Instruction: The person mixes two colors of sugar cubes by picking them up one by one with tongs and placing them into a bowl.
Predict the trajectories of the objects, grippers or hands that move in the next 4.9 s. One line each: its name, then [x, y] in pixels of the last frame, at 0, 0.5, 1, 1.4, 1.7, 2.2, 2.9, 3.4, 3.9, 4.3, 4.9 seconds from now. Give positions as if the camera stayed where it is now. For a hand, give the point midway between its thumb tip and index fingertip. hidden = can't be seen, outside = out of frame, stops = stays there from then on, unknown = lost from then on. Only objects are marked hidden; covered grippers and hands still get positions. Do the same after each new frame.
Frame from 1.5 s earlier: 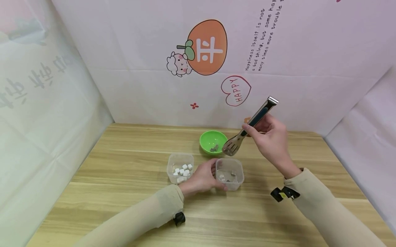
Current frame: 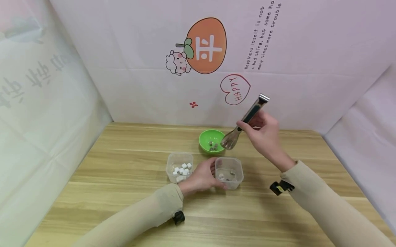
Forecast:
metal tongs with dark green grip: [244, 122] [248, 141] [241, 152] [238, 155] [236, 153] [237, 153] [238, 152] [242, 147] [249, 129] [239, 121] [231, 117]
brown sugar cube: hidden hidden hidden hidden hidden hidden hidden [226, 169] [227, 153] [220, 143] hidden
right hand: [245, 119] [249, 142] [241, 155] [237, 157] [237, 156] [237, 155] [239, 153] [243, 147] [250, 126] [241, 116] [232, 114]

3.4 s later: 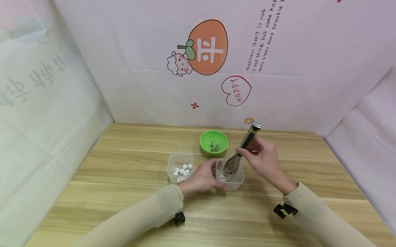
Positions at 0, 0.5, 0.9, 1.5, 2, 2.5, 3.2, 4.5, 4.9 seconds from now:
metal tongs with dark green grip: [243, 148] [250, 130] [240, 122] [232, 118] [237, 120] [250, 134] [239, 156] [235, 153] [238, 151]
brown sugar cube: [227, 170] [228, 154] [221, 144] hidden hidden hidden hidden hidden hidden
right hand: [243, 148] [251, 127] [242, 117] [233, 115] [239, 116] [250, 132] [240, 157] [236, 153] [239, 150]

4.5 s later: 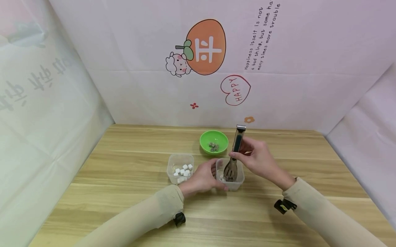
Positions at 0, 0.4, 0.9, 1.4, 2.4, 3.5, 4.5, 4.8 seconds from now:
metal tongs with dark green grip: [235, 153] [237, 150] [239, 152] [240, 150] [242, 123] [223, 121] [246, 148] [240, 156]
brown sugar cube: hidden hidden hidden [227, 173] [223, 148] hidden hidden hidden
right hand: [235, 153] [238, 150] [240, 151] [241, 149] [241, 118] [225, 118] [247, 148] [241, 156]

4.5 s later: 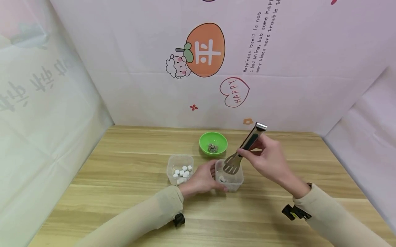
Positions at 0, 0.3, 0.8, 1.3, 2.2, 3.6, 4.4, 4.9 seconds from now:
metal tongs with dark green grip: [244, 149] [239, 156] [236, 157] [239, 153] [238, 153] [241, 126] [229, 121] [236, 122]
brown sugar cube: hidden hidden hidden hidden [225, 174] [221, 147] hidden hidden
right hand: [246, 149] [240, 157] [236, 159] [240, 153] [239, 152] [241, 121] [231, 119] [238, 117]

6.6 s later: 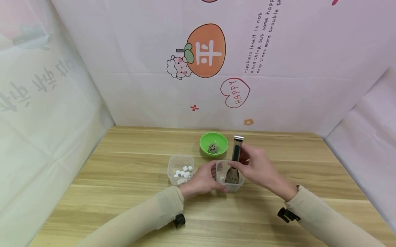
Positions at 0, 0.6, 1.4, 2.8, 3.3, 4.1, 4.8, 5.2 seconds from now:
metal tongs with dark green grip: [235, 160] [235, 157] [238, 158] [249, 131] [241, 124] [231, 122] [242, 126] [249, 132]
brown sugar cube: hidden hidden hidden [226, 152] [221, 145] hidden hidden hidden
right hand: [235, 160] [236, 156] [239, 158] [250, 127] [241, 119] [233, 119] [243, 120] [248, 128]

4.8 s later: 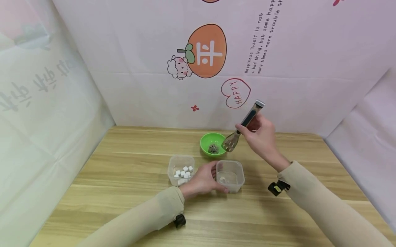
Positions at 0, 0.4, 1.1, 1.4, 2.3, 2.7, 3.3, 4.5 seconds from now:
metal tongs with dark green grip: [243, 126] [249, 132] [241, 151] [237, 153] [232, 154] [235, 152] [235, 154] [240, 128]
brown sugar cube: hidden hidden hidden hidden hidden hidden [230, 179] [225, 154]
right hand: [243, 121] [249, 129] [241, 147] [237, 152] [231, 153] [235, 149] [236, 151] [240, 124]

